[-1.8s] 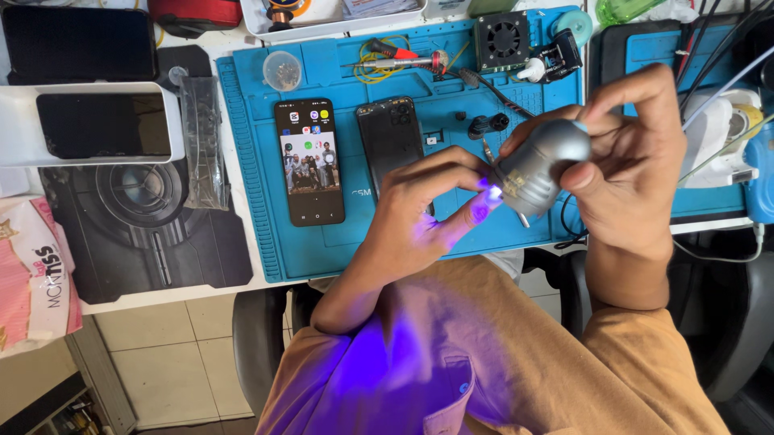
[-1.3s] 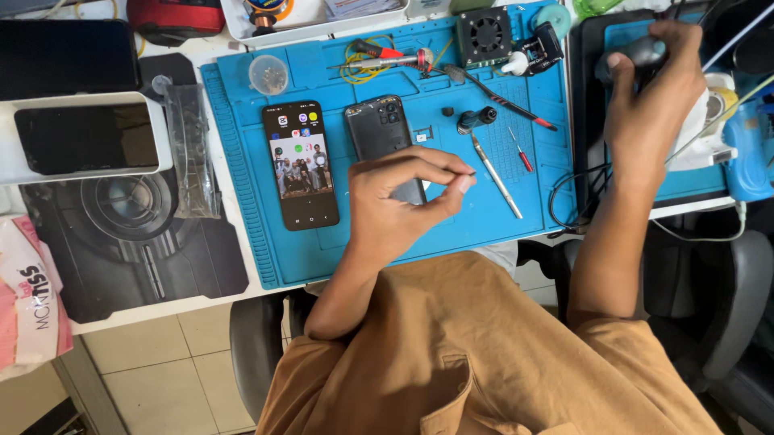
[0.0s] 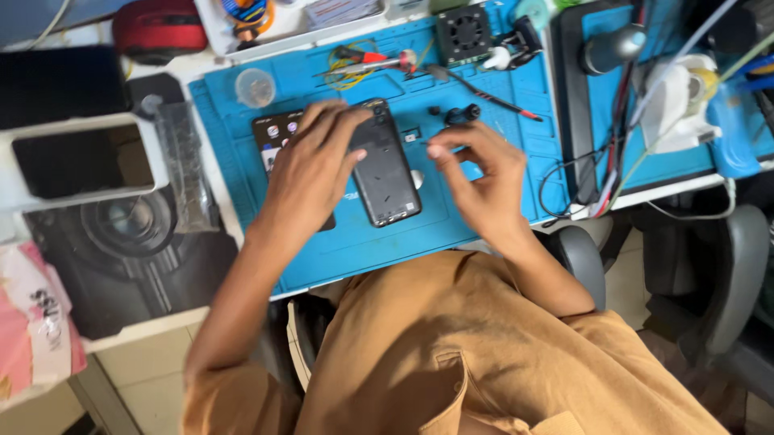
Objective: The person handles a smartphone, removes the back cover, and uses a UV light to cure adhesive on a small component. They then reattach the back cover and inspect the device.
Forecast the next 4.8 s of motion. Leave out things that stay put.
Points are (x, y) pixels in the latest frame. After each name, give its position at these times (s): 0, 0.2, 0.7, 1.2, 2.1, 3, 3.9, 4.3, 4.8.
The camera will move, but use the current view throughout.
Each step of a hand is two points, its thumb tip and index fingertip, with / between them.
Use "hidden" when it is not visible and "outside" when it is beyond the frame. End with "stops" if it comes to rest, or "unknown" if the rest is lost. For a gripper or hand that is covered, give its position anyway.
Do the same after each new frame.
black smartphone without back cover: (385, 166) (385, 166) (414, 167) (429, 174) (375, 217) (389, 221) (398, 214) (397, 208) (396, 204)
tiny phone component: (428, 144) (462, 137) hidden hidden hidden hidden hidden hidden hidden
left hand: (361, 157)/(364, 113) (355, 143)/(414, 95) (379, 128)/(442, 99) (385, 190)/(399, 120) (432, 238)/(390, 152) (443, 253)/(404, 164) (445, 256)/(417, 153) (446, 252)/(413, 153) (451, 253)/(408, 144)
right hand: (434, 145)/(435, 139) (466, 145)/(469, 139) (460, 152)/(463, 146) (451, 162)/(455, 157) (425, 170)/(424, 157) (440, 178)/(438, 166) (446, 174)/(434, 136) (451, 164)/(448, 143) (445, 170)/(448, 147)

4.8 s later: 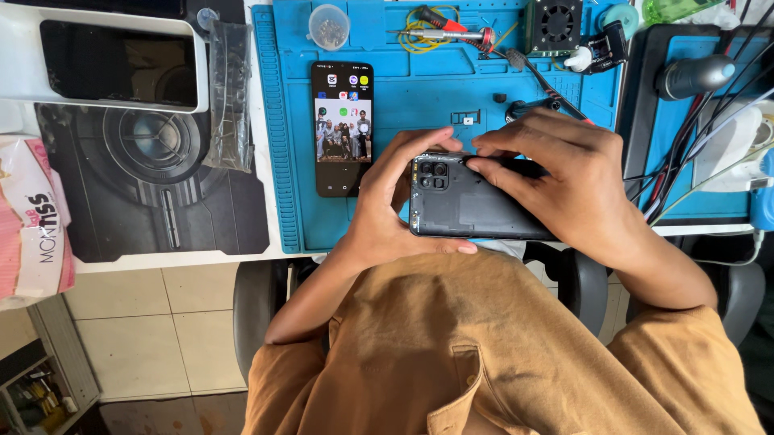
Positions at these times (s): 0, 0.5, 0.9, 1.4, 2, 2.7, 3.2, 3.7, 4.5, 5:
black smartphone without back cover: (481, 201) (481, 200) (481, 199) (487, 200) (493, 198) (487, 189) (483, 201) (480, 199) (467, 204) (471, 216)
left hand: (473, 251)/(445, 135) (475, 251)/(446, 133) (476, 253)/(448, 132) (482, 253)/(444, 122) (493, 243)/(447, 106) (474, 230)/(427, 96) (452, 243)/(432, 102) (454, 254)/(430, 113) (447, 252)/(422, 115) (461, 234)/(447, 115)
right hand: (477, 166)/(486, 142) (473, 167)/(475, 150) (472, 170)/(475, 150) (482, 160)/(482, 145) (482, 154)/(483, 139) (528, 173)/(526, 158) (550, 175)/(550, 158) (535, 188)/(521, 173) (507, 185)/(505, 175) (534, 155)/(533, 155)

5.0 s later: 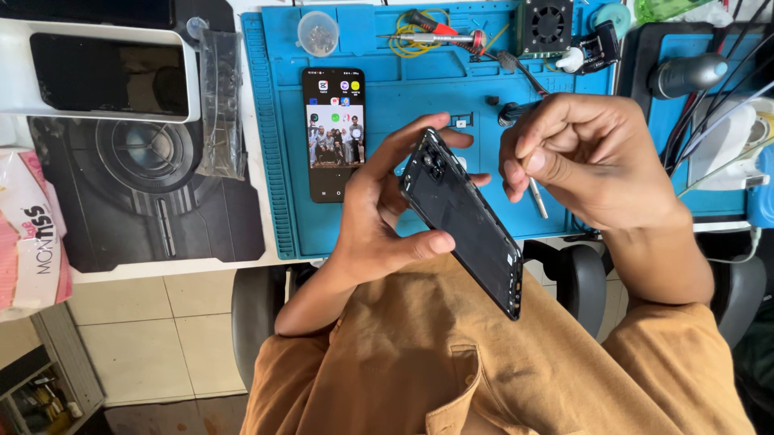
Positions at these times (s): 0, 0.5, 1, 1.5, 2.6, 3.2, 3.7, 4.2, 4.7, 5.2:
black smartphone without back cover: (463, 222) (466, 222) (464, 221) (463, 222) (428, 250) (426, 245) (421, 241) (424, 245) (427, 245) (438, 247)
tiny phone component: hidden hidden (545, 181) (550, 197) hidden hidden hidden hidden hidden hidden
left hand: (452, 241)/(439, 120) (457, 243)/(439, 121) (453, 245)/(437, 124) (453, 242)/(437, 124) (412, 206)/(468, 188) (416, 193)/(476, 195) (424, 181)/(466, 216) (435, 182)/(470, 222) (437, 190)/(480, 213) (445, 212)/(490, 194)
right hand: (526, 160)/(526, 159) (533, 166)/(525, 168) (544, 181)/(546, 187) (561, 193)/(558, 180) (496, 212)/(485, 199) (492, 183)/(488, 185) (512, 220)/(486, 201) (516, 234)/(483, 215) (497, 216)/(491, 202) (499, 203)/(499, 203)

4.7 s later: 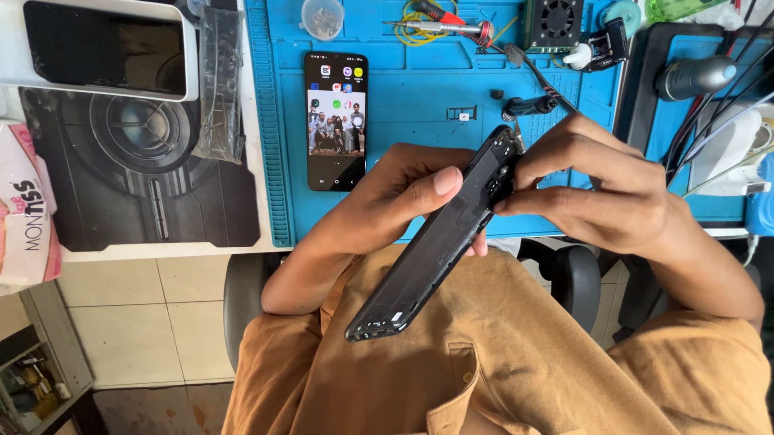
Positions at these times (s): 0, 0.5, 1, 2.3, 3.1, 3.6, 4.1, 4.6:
black smartphone without back cover: (437, 236) (448, 238) (483, 212) (496, 224) (486, 219) (491, 223) (497, 226) (496, 229)
left hand: (452, 179)/(491, 207) (460, 202)/(504, 187) (495, 266)/(487, 111) (510, 287)/(496, 142) (494, 272)/(471, 125) (508, 274)/(484, 136) (514, 288)/(493, 146) (513, 292)/(492, 148)
right hand: (507, 210)/(503, 195) (509, 197)/(511, 197) (501, 188)/(517, 136) (507, 177)/(528, 143) (501, 174)/(502, 152) (497, 171)/(503, 162) (503, 166)/(506, 158) (503, 168)/(505, 165)

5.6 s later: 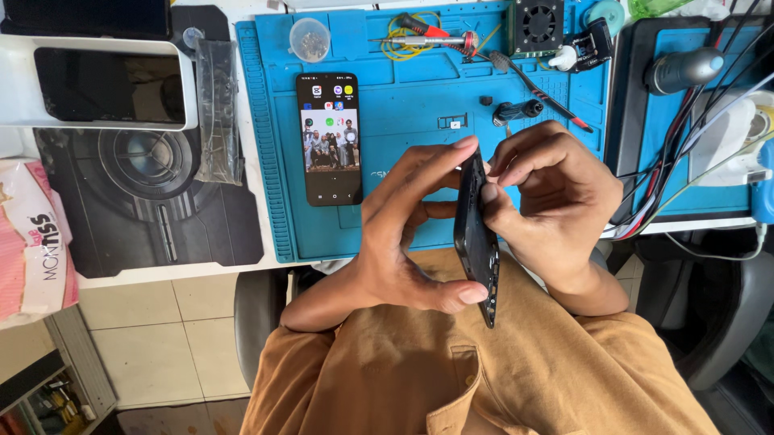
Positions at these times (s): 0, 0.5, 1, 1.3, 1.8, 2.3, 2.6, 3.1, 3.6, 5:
black smartphone without back cover: (478, 234) (479, 236) (479, 240) (457, 212) (433, 171) (431, 174) (439, 178) (457, 185) (458, 186) (466, 194)
left hand: (488, 291)/(461, 151) (494, 289)/(465, 153) (492, 296)/(467, 158) (442, 248)/(430, 110) (412, 211)/(372, 81) (413, 216)/(373, 84) (422, 220)/(379, 89) (460, 233)/(401, 115) (463, 239)/(406, 113) (474, 246)/(424, 119)
right hand: (488, 182)/(505, 178) (489, 184)/(493, 162) (491, 176)/(488, 163) (515, 172)/(506, 156) (503, 194)/(505, 179) (496, 192)/(489, 181) (487, 174)/(492, 165) (473, 151)/(483, 136) (473, 149)/(488, 120) (475, 157)/(490, 120)

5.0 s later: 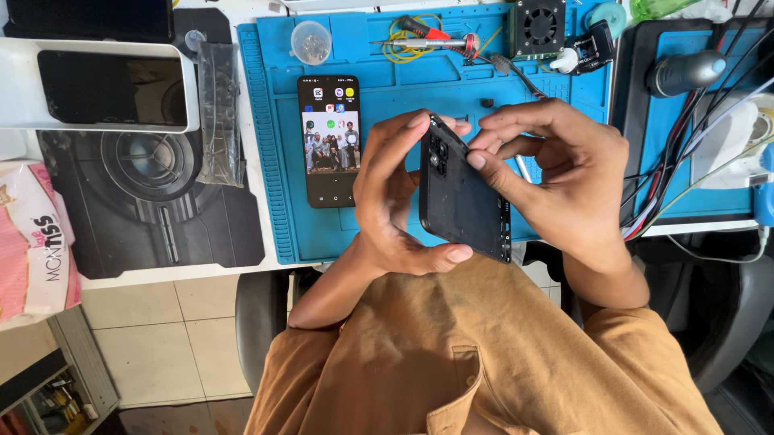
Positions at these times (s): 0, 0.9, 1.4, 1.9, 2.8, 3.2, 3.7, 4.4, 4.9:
black smartphone without back cover: (466, 193) (454, 190) (461, 194) (456, 193) (452, 194) (449, 192) (447, 195) (448, 197) (420, 189)
left hand: (473, 246)/(423, 119) (447, 238)/(408, 103) (463, 245)/(418, 116) (445, 238)/(411, 106) (446, 240)/(408, 108) (434, 231)/(407, 104) (423, 231)/(404, 102) (424, 232)/(411, 103) (374, 184)/(381, 96)
right hand: (475, 156)/(490, 120) (476, 159)/(486, 114) (472, 162)/(493, 111) (489, 159)/(494, 114) (476, 162)/(497, 114) (475, 163)/(493, 116) (476, 168)/(502, 120) (481, 168)/(497, 125) (478, 148)/(396, 163)

